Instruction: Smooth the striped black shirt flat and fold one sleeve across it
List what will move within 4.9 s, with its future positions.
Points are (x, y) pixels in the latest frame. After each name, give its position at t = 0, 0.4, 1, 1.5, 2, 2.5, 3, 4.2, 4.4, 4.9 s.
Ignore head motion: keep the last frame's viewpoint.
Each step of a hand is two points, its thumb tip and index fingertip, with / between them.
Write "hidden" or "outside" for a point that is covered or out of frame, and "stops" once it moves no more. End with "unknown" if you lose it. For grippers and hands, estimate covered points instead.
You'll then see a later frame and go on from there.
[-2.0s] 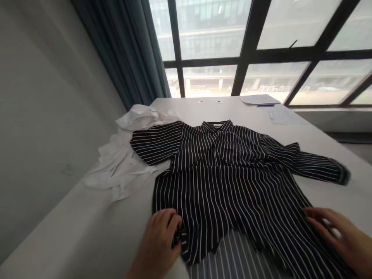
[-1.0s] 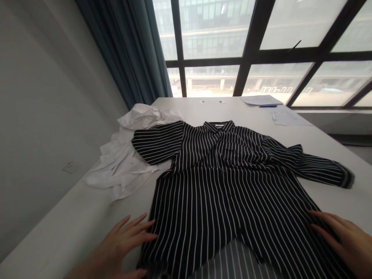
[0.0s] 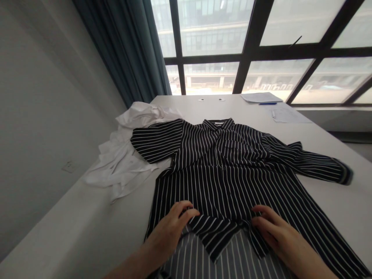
left hand: (182, 219)/(197, 215) (206, 234)/(206, 237) (199, 225)/(207, 214) (186, 214)/(197, 195) (185, 230)/(196, 210) (175, 263)/(185, 262) unknown
right hand: (260, 227)/(253, 227) (257, 236)/(259, 241) (242, 273)/(238, 262) outside/(225, 268) unknown

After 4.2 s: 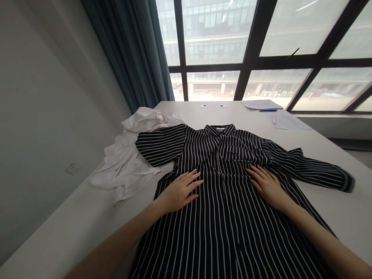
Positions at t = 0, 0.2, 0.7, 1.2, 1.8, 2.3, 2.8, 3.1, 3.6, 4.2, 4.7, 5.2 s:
black striped shirt: (226, 191) (225, 192) (226, 190) (225, 188) (225, 185) (223, 185) (223, 183) (225, 181) stops
left hand: (196, 196)/(203, 182) (199, 191)/(203, 172) (196, 173)/(200, 168) (189, 156)/(191, 152) (165, 133)/(161, 133) (155, 118)/(153, 115) (180, 122)/(180, 118) (180, 128)/(184, 126) (182, 123)/(185, 116) (198, 135)/(199, 134) (199, 142)/(199, 137) (213, 158)/(212, 149)
right hand: (251, 180)/(246, 170) (253, 183)/(249, 170) (256, 169)/(250, 166) (244, 168)/(241, 158) (273, 153)/(272, 150) (267, 150)/(266, 148) (262, 139)/(260, 139) (254, 138)/(257, 136) (264, 133)/(257, 132) (237, 140)/(237, 138) (231, 144)/(231, 140) (224, 154)/(221, 148)

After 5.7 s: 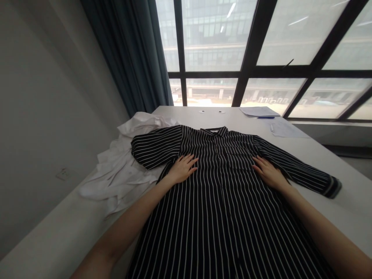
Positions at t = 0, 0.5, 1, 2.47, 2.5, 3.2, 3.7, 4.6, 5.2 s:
left hand: (196, 168)/(198, 159) (188, 210)/(196, 193) (178, 209)/(185, 193) (218, 181)/(217, 167) (219, 184)/(219, 170) (222, 189)/(225, 177) (206, 170)/(203, 161) (211, 175)/(207, 163) (204, 170)/(198, 158)
right hand: (254, 165)/(252, 158) (255, 195)/(248, 182) (268, 204)/(263, 189) (237, 168)/(234, 168) (238, 168)/(234, 168) (241, 168)/(238, 160) (236, 171)/(233, 163) (226, 178)/(220, 167) (225, 183)/(217, 176)

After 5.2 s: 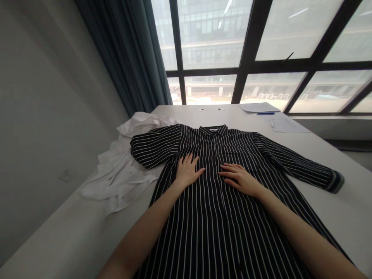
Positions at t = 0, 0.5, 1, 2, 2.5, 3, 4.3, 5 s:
left hand: (204, 168)/(198, 157) (204, 168)/(197, 156) (155, 143)/(155, 134) (186, 144)/(187, 138) (176, 156)/(180, 149) (171, 156)/(180, 147) (184, 144)/(186, 136) (182, 136)/(186, 135)
right hand: (225, 180)/(217, 174) (224, 181)/(216, 173) (224, 181)/(217, 172) (224, 181)/(216, 171) (223, 182)/(214, 169) (218, 186)/(210, 180) (223, 186)/(219, 171) (251, 164)/(249, 156)

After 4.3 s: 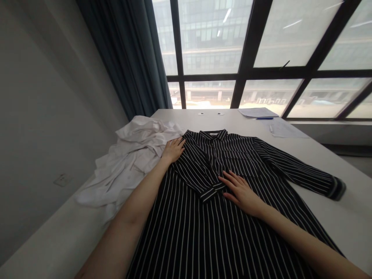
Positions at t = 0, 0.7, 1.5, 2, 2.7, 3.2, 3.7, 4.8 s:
left hand: (184, 148)/(186, 141) (182, 140)/(186, 140) (206, 155)/(202, 146) (201, 149)/(202, 150) (188, 156)/(191, 151) (177, 164)/(189, 156) (178, 164)/(190, 158) (188, 162)/(194, 156)
right hand: (224, 192)/(219, 177) (251, 169)/(250, 161) (251, 157)/(253, 152) (234, 162)/(231, 155) (208, 206)/(200, 193) (214, 193)/(206, 190) (220, 186)/(211, 183) (211, 195)/(205, 183)

